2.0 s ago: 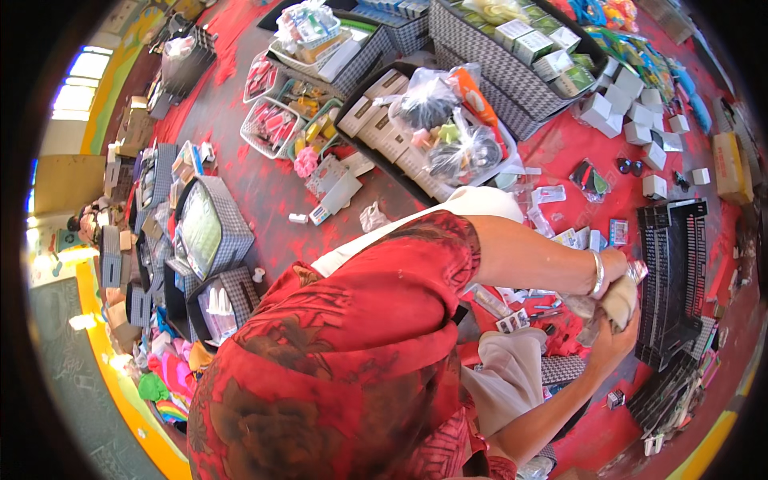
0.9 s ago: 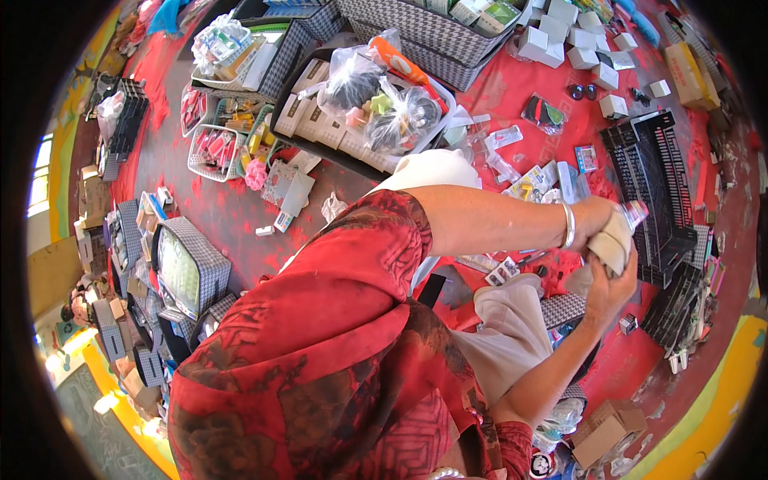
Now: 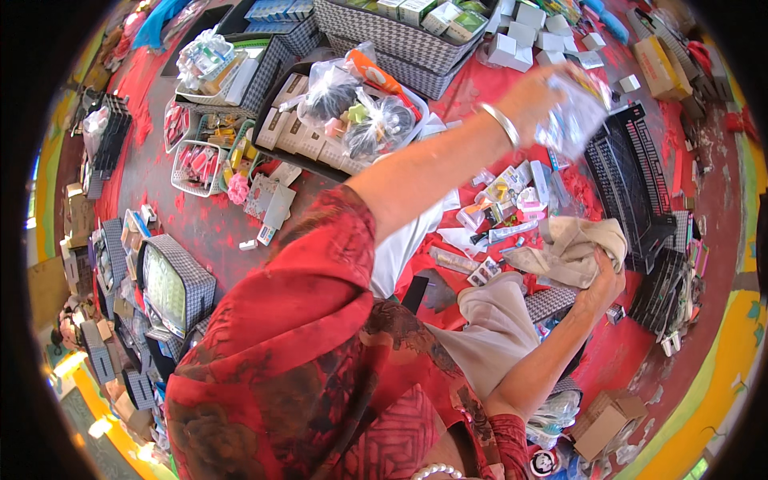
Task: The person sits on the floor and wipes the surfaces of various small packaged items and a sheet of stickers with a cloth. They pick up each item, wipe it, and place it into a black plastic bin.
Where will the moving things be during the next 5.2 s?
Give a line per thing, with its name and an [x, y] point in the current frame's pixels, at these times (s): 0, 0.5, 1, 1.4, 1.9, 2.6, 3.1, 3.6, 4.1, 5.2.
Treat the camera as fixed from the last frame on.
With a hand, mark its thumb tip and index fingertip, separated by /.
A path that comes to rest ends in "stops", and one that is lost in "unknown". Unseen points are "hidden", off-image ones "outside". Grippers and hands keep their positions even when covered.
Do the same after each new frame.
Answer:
beige cloth: [578, 248] [582, 254] [578, 249] [598, 254] [611, 261] [588, 233] [552, 258] [545, 252] [561, 137] [508, 246]
clear plastic packet with colorful header card: [574, 115] [345, 79] [362, 92] [374, 98] stops
left hand: [568, 98]/[575, 68] [336, 74]/[321, 53] [365, 90]/[355, 76] [359, 90]/[351, 68] [545, 92]/[559, 107] [608, 230]/[602, 228] [544, 256]/[556, 246] [546, 251]/[556, 238] [570, 99]/[570, 106] [545, 221]/[534, 219]
right hand: [598, 247]/[608, 235] [598, 251]/[611, 239] [594, 245]/[609, 235] [624, 260]/[635, 255] [635, 267]/[645, 264] [588, 234]/[602, 226] [556, 255]/[574, 226] [526, 262]/[542, 235] [632, 204]/[624, 200] [522, 224]/[512, 225]

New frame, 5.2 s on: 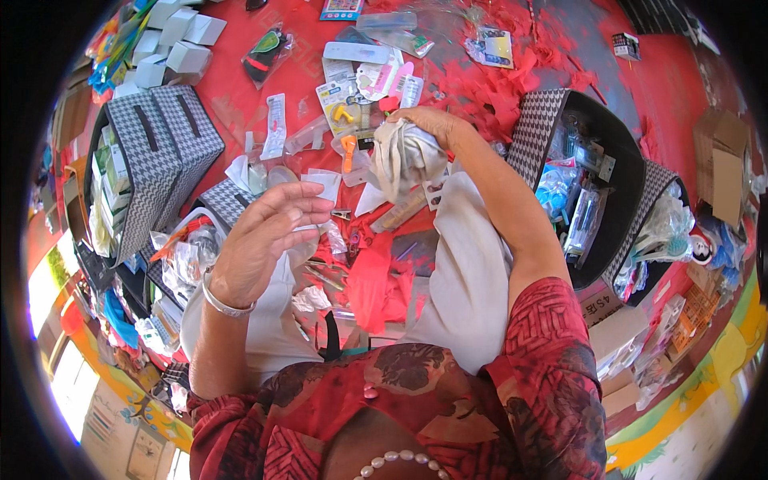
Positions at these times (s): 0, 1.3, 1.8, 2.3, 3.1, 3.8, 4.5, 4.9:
beige cloth: [406, 156] [356, 247] [260, 143] [270, 183] [454, 135] [361, 269] [205, 242] [222, 198]
long clear toothbrush packet: [407, 102] [377, 92] [274, 81] [245, 101] [449, 69] [336, 15] [266, 70] [236, 104]
left hand: [296, 209]/[315, 186] [267, 187]/[311, 158] [190, 167]/[240, 142] [206, 134]/[239, 117] [308, 203]/[340, 170] [168, 139]/[181, 124] [191, 195]/[270, 174] [156, 165]/[238, 122]
right hand: [388, 119]/[381, 135] [343, 221]/[299, 172] [223, 221]/[239, 172] [304, 239]/[315, 213] [491, 56]/[509, 23] [341, 210]/[337, 182] [192, 266]/[198, 231] [202, 236]/[229, 197]

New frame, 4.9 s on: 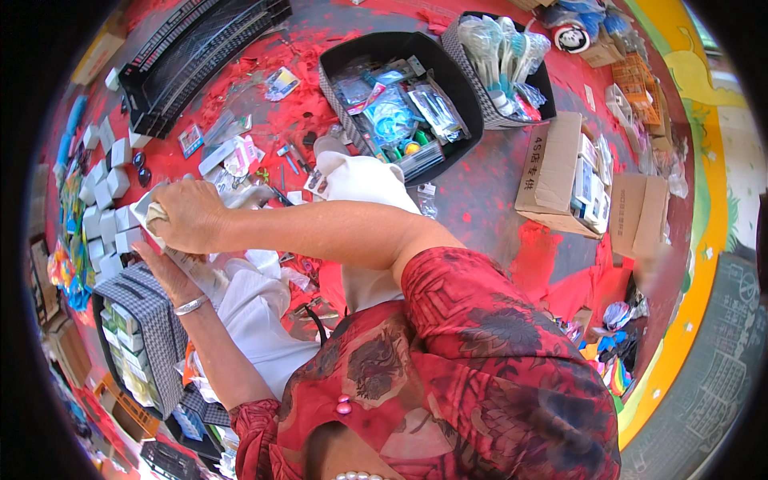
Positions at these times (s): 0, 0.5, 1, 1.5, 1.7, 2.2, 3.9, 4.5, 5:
beige cloth: [160, 212] [212, 211] [199, 203] [189, 204] [155, 212] [146, 217] [152, 215] [162, 229] [194, 246]
long clear toothbrush packet: [174, 240] [158, 231] [150, 239] [174, 244] [164, 250] [117, 236] [530, 344] hidden hidden
left hand: [135, 242]/[166, 213] [155, 237]/[170, 231] [141, 225]/[153, 198] [130, 244]/[140, 203] [131, 248]/[138, 219] [111, 245]/[125, 236] [105, 184]/[92, 194] [121, 229]/[102, 223] [150, 240]/[157, 239]
right hand: [156, 231]/[164, 216] [193, 278]/[188, 269] [177, 263]/[178, 256] [169, 207]/[178, 207] [142, 235]/[149, 231] [159, 269]/[156, 256] [527, 342]/[533, 357] [524, 271]/[519, 270] [443, 114]/[442, 117]

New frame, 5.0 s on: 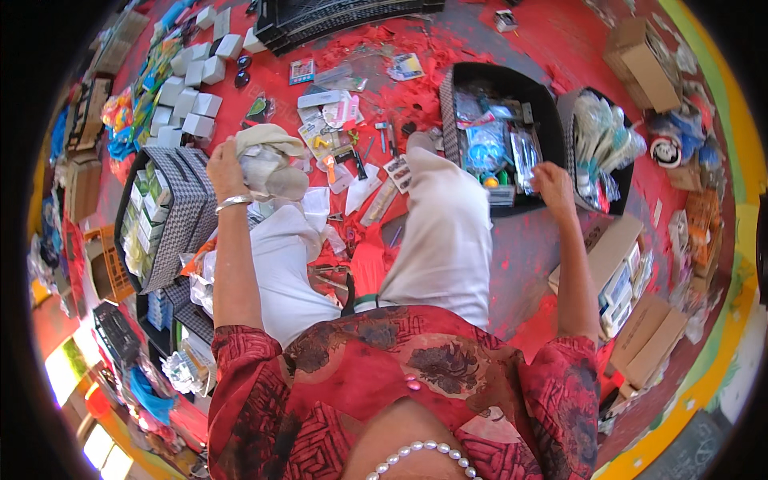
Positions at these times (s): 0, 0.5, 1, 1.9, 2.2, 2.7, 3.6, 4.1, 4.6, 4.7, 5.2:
beige cloth: [270, 162] [325, 184] [339, 188] [327, 178] [331, 181] [306, 153] [353, 87] [273, 144] [304, 58] [308, 59] [240, 135]
light blue pencil tin: [322, 98] [322, 98] [322, 98] [324, 118] [338, 101] [287, 134] [271, 131] [278, 108] [255, 135] [257, 134] [269, 161]
left hand: [234, 135]/[238, 138] [317, 170]/[310, 179] [334, 182]/[328, 189] [323, 175]/[322, 184] [325, 172]/[324, 182] [288, 121]/[308, 128] [274, 123]/[284, 117] [253, 118]/[290, 103] [230, 117]/[273, 102] [234, 117]/[274, 111] [234, 119]/[269, 99]
right hand: [535, 168]/[532, 170] [401, 111]/[406, 117] [395, 147]/[401, 147] [343, 119]/[344, 117] [361, 100]/[350, 109] [318, 114]/[319, 144] [363, 83]/[345, 75] [290, 148]/[267, 117] [310, 35]/[306, 9] [310, 50]/[304, 21] [269, 153]/[246, 141]

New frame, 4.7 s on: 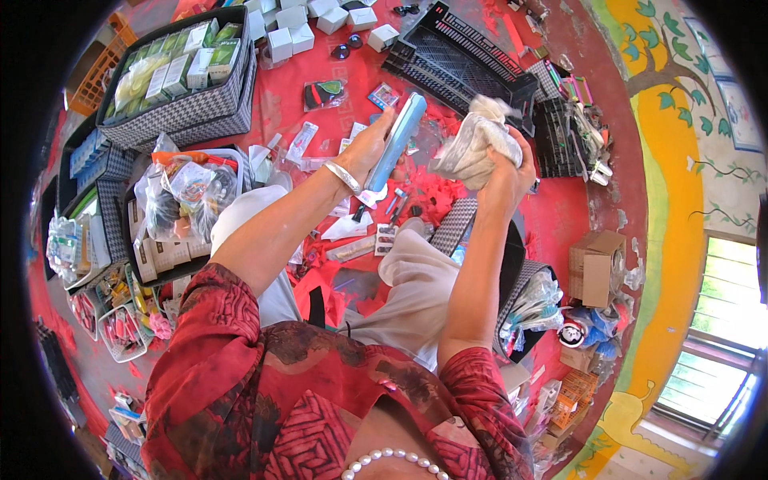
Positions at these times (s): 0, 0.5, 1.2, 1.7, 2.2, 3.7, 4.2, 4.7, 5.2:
beige cloth: [480, 144] [398, 134] [480, 168] [419, 184] [499, 184] [411, 149] [374, 202] [446, 160] [462, 181]
light blue pencil tin: [396, 143] [393, 166] [456, 177] [416, 168] [450, 171] [411, 194] [431, 159] [449, 190] [397, 162]
left hand: [391, 108]/[412, 138] [384, 106]/[418, 126] [411, 128]/[425, 157] [388, 124]/[402, 129] [383, 109]/[424, 141] [399, 136]/[420, 149] [391, 115]/[423, 136] [401, 137]/[420, 155] [394, 114]/[429, 132]
right hand: [489, 143]/[506, 124] [399, 170]/[402, 146] [493, 165]/[506, 143] [450, 182]/[458, 161] [525, 187]/[526, 158] [426, 165]/[426, 136] [387, 217]/[384, 191] [470, 142]/[484, 138] [497, 161]/[492, 153]

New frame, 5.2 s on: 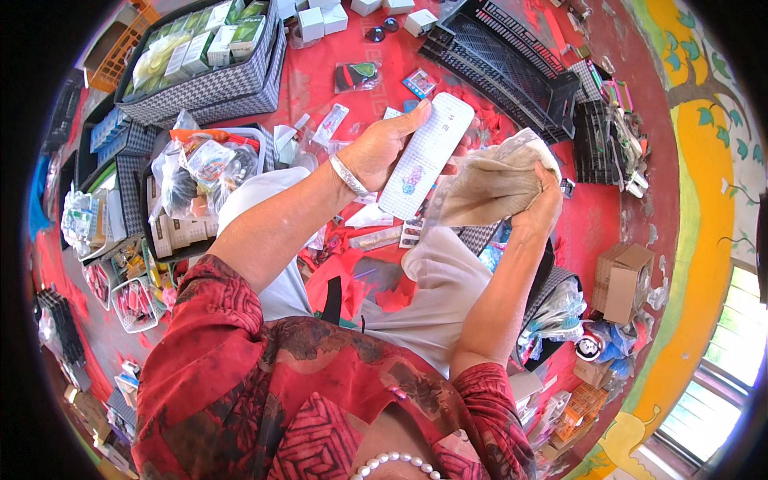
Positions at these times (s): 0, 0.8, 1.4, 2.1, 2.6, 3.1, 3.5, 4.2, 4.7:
beige cloth: [498, 180] [499, 164] [400, 173] [419, 191] [404, 184] [410, 164] [488, 180] [443, 313] [483, 331]
light blue pencil tin: [426, 156] [430, 151] [418, 119] [412, 116] [411, 113] [409, 119] [405, 160] [461, 189] [414, 182]
left hand: [428, 99]/[466, 123] [426, 97]/[461, 112] [407, 68]/[447, 79] [394, 52]/[446, 62] [409, 78]/[425, 108] [429, 121]/[445, 128] [409, 108]/[411, 152] [476, 176]/[484, 130] [407, 108]/[442, 153]
right hand: [538, 162]/[533, 152] [538, 150]/[538, 140] [408, 198]/[399, 177] [446, 160]/[440, 158] [413, 158]/[431, 163] [432, 89]/[449, 81] [559, 152]/[552, 153] [505, 258]/[508, 248] [593, 288]/[592, 275]

